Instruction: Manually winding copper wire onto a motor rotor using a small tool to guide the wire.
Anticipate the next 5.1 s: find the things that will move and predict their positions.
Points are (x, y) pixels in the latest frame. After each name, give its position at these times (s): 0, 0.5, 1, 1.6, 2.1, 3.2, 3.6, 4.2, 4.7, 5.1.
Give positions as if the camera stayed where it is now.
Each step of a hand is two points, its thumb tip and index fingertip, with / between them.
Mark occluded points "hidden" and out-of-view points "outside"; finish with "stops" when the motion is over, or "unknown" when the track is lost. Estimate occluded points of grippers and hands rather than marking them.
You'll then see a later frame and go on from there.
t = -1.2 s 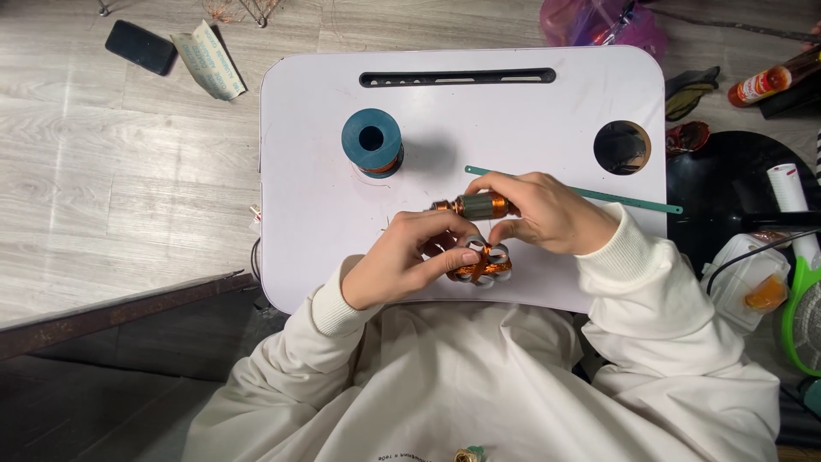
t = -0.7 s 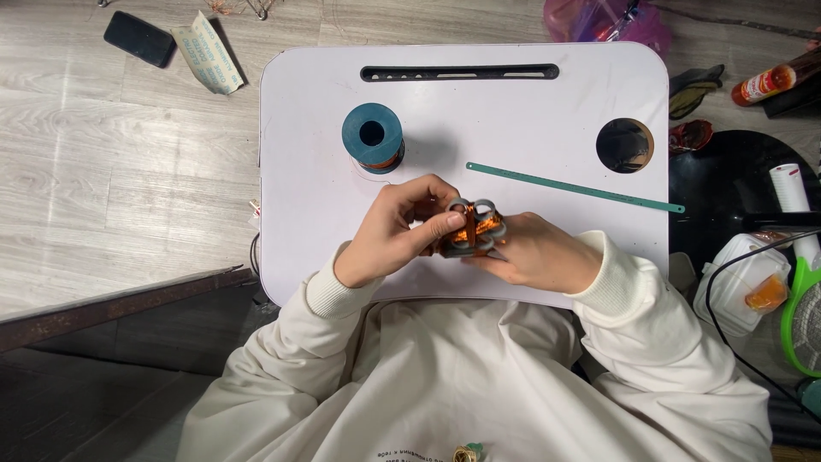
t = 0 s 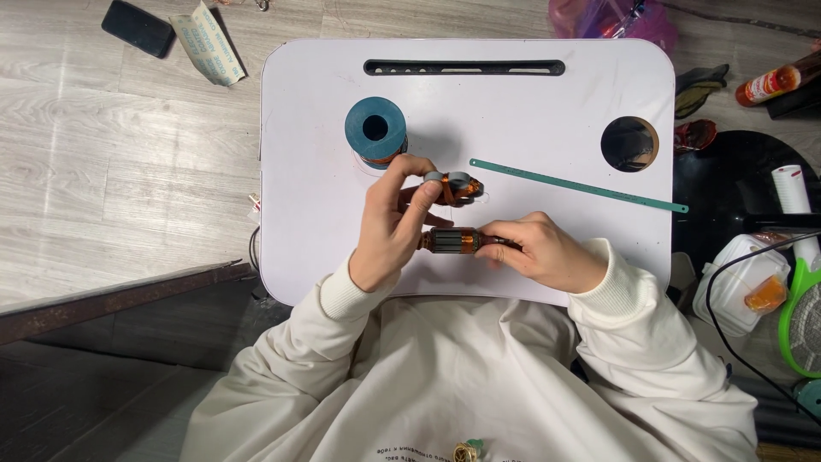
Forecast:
motor rotor with copper windings: (448, 240) (455, 264) (455, 242) (464, 221) (456, 256) (473, 220) (474, 273) (498, 210) (470, 248) (478, 260)
gray ring bundle wrapped in copper wire: (452, 189) (472, 193) (484, 187) (500, 219) (496, 210) (498, 220) (500, 222) (512, 255) (495, 215) (491, 223)
left hand: (434, 181)/(441, 177) (467, 189)/(465, 181) (478, 184)/(472, 175) (490, 220)/(486, 213) (479, 197)/(481, 200) (487, 221)/(491, 205) (487, 216)/(489, 205) (503, 246)/(501, 236) (481, 210)/(479, 202) (484, 219)/(485, 209)
right hand: (482, 251)/(475, 248) (500, 267)/(496, 261) (498, 242)/(500, 238) (518, 209)/(517, 212) (507, 244)/(502, 243) (518, 200)/(541, 207) (520, 261)/(526, 255) (548, 201)/(557, 198) (519, 231)/(522, 230) (535, 227)/(537, 236)

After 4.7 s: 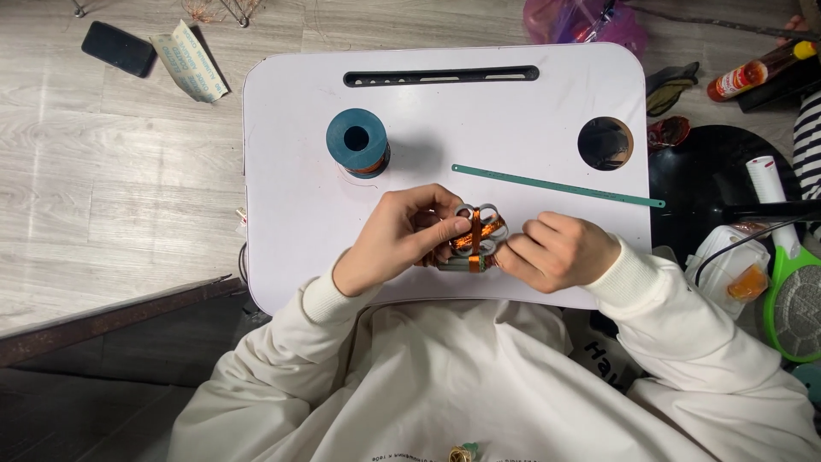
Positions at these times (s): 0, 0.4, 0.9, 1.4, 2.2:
motor rotor with copper windings: (457, 262) (463, 273) (475, 195) (463, 220) (464, 215)
gray ring bundle wrapped in copper wire: (478, 230) (476, 237) (483, 239) (475, 196) (464, 174)
left hand: (465, 225)/(463, 218) (469, 233)/(470, 224) (478, 231)/(476, 230) (463, 189)/(464, 187) (449, 169)/(455, 170)
right hand: (502, 245)/(506, 243) (517, 240)/(519, 248) (519, 174)/(548, 205) (517, 197)/(521, 215) (523, 205)/(511, 197)

